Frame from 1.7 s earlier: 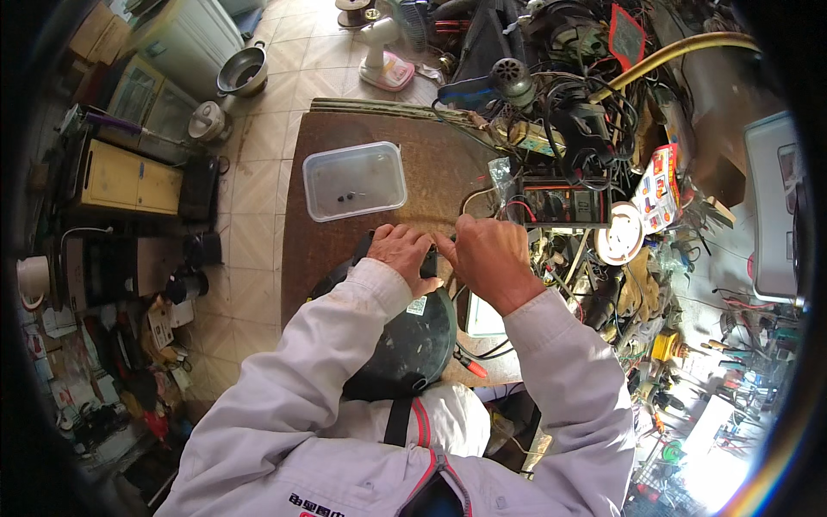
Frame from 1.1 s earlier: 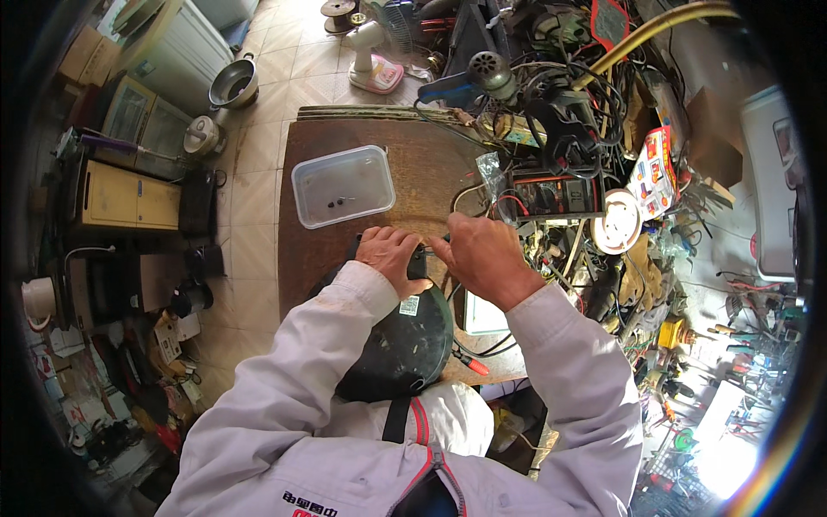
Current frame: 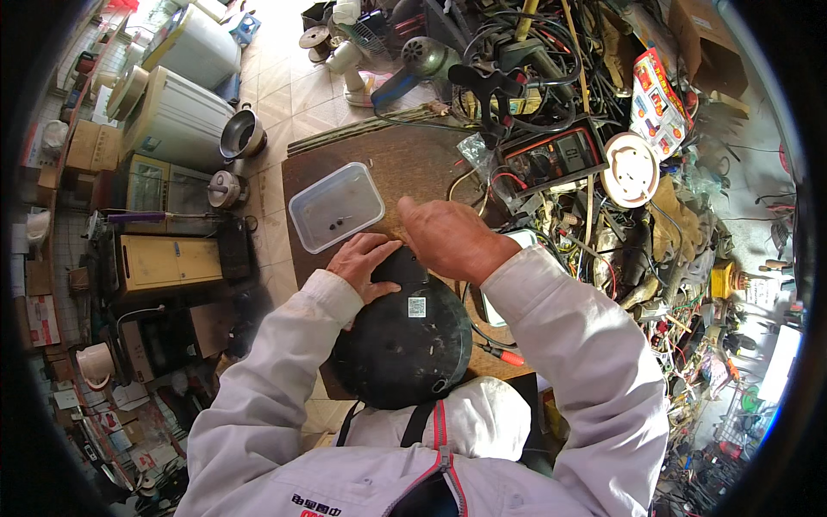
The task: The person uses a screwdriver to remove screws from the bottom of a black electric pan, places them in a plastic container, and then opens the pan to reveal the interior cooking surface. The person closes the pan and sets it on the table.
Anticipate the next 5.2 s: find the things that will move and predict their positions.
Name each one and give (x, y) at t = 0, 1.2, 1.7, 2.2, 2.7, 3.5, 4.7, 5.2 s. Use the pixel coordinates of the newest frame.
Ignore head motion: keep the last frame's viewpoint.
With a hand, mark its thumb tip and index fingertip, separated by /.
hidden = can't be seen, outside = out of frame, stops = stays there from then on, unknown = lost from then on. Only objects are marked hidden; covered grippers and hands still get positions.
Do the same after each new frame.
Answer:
right hand: (410, 232)/(418, 218) (423, 251)/(441, 232) (425, 246)/(442, 229) (413, 243)/(430, 229) (424, 242)/(436, 232) (417, 248)/(431, 227) (431, 245)/(448, 225) (410, 244)/(426, 231)

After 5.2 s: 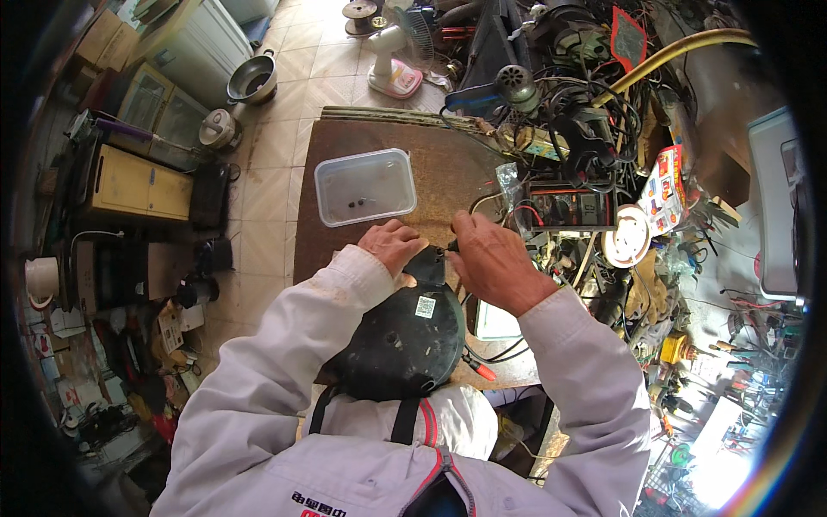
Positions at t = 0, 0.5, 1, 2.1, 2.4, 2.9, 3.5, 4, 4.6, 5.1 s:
green-handled screwdriver: (454, 244) (457, 245) (470, 254) (444, 252) (444, 252) (496, 256) (499, 360) (495, 365) (481, 348) (481, 348)
red-handled screwdriver: (481, 370) (481, 370) (481, 370) (481, 370) (481, 370) (481, 370) (481, 370) (481, 370) (477, 368) (536, 331)
left hand: (408, 281)/(424, 241) (408, 282)/(426, 241) (408, 282)/(424, 240) (407, 283)/(423, 241) (407, 284)/(425, 242) (407, 285)/(426, 242) (408, 290)/(423, 247) (395, 283)/(415, 241) stops
right hand: (445, 246)/(463, 238) (452, 249)/(467, 240) (462, 256)/(478, 249) (443, 265)/(453, 254) (438, 263)/(452, 254) (487, 260)/(497, 253) (506, 363)/(505, 362) (494, 373)/(497, 366) (471, 377)/(480, 367) (528, 340)/(542, 323)

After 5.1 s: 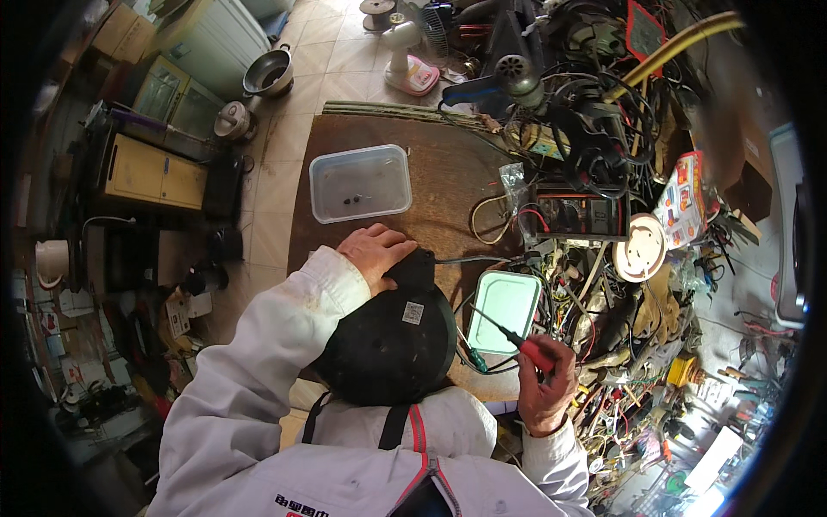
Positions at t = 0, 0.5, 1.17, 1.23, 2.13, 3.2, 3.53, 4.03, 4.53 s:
red-handled screwdriver: (527, 348) (464, 280) (422, 265) (425, 266) (417, 269) (444, 252) (499, 261) (476, 238) (446, 277)
left hand: (389, 285)/(412, 243) (393, 289)/(416, 247) (397, 287)/(419, 247) (397, 288)/(419, 248) (401, 284)/(419, 246) (421, 290)/(417, 242) (424, 294)/(418, 243) (431, 298)/(432, 247) (428, 296)/(429, 248)
right hand: (520, 356)/(536, 340) (466, 294)/(471, 273) (427, 276)/(441, 264) (433, 279)/(446, 265) (432, 283)/(442, 272) (464, 264)/(468, 251) (505, 265)/(515, 251) (478, 243)/(483, 232) (482, 329)/(489, 322)

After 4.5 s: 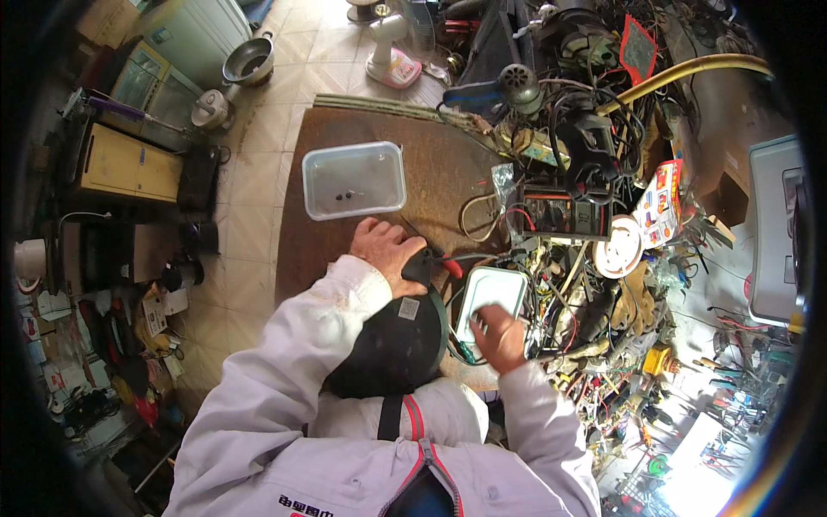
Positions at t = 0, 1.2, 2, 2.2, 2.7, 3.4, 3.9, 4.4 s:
green-handled screwdriver: (465, 350) (483, 290) (446, 264) (439, 257) (434, 255) (437, 258) (443, 257) hidden
right hand: (469, 322)/(477, 315) (482, 302)/(492, 288) (446, 270)/(453, 263) (441, 269)/(450, 261) (434, 260)/(447, 256) (453, 262)/(465, 264) (452, 260)/(471, 262) (449, 270)/(467, 261)

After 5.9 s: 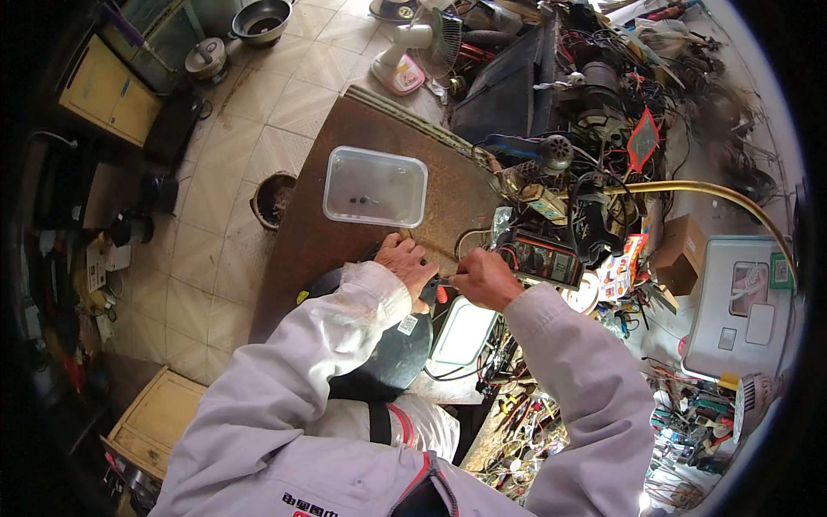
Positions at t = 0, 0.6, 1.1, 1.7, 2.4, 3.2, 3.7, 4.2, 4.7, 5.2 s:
green-handled screwdriver: (451, 278) (453, 281) (456, 283) (459, 326) (451, 287) stops
right hand: (456, 281)/(462, 281) (451, 293)/(459, 286) (455, 289)/(468, 291) (454, 329)/(460, 316) (454, 298)/(458, 297) (460, 284)/(460, 279) (461, 287)/(462, 281) (451, 292)/(455, 290) stops

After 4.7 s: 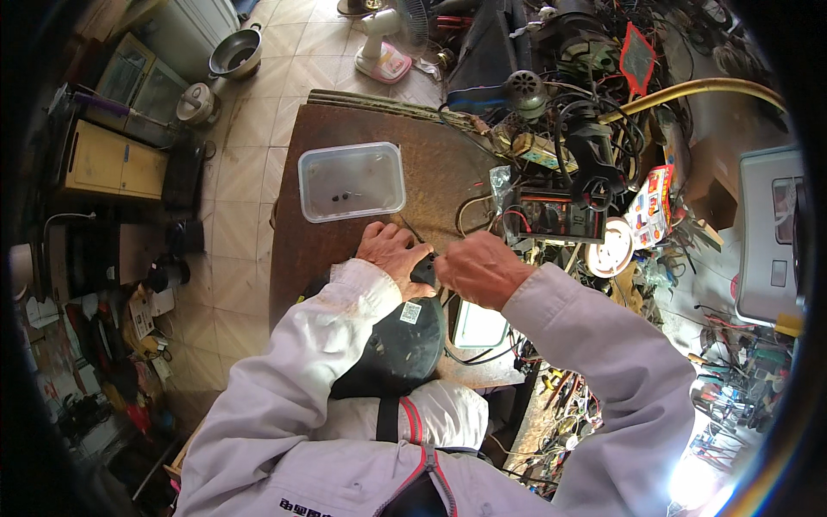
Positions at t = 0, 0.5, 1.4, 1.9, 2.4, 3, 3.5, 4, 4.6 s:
right hand: (452, 271)/(460, 270) (460, 271)/(464, 264) (449, 286)/(450, 284) (447, 272)/(447, 254) (438, 274)/(458, 264) (456, 279)/(472, 274) (455, 281)/(467, 273) (454, 282)/(454, 278) (433, 277)/(459, 272)

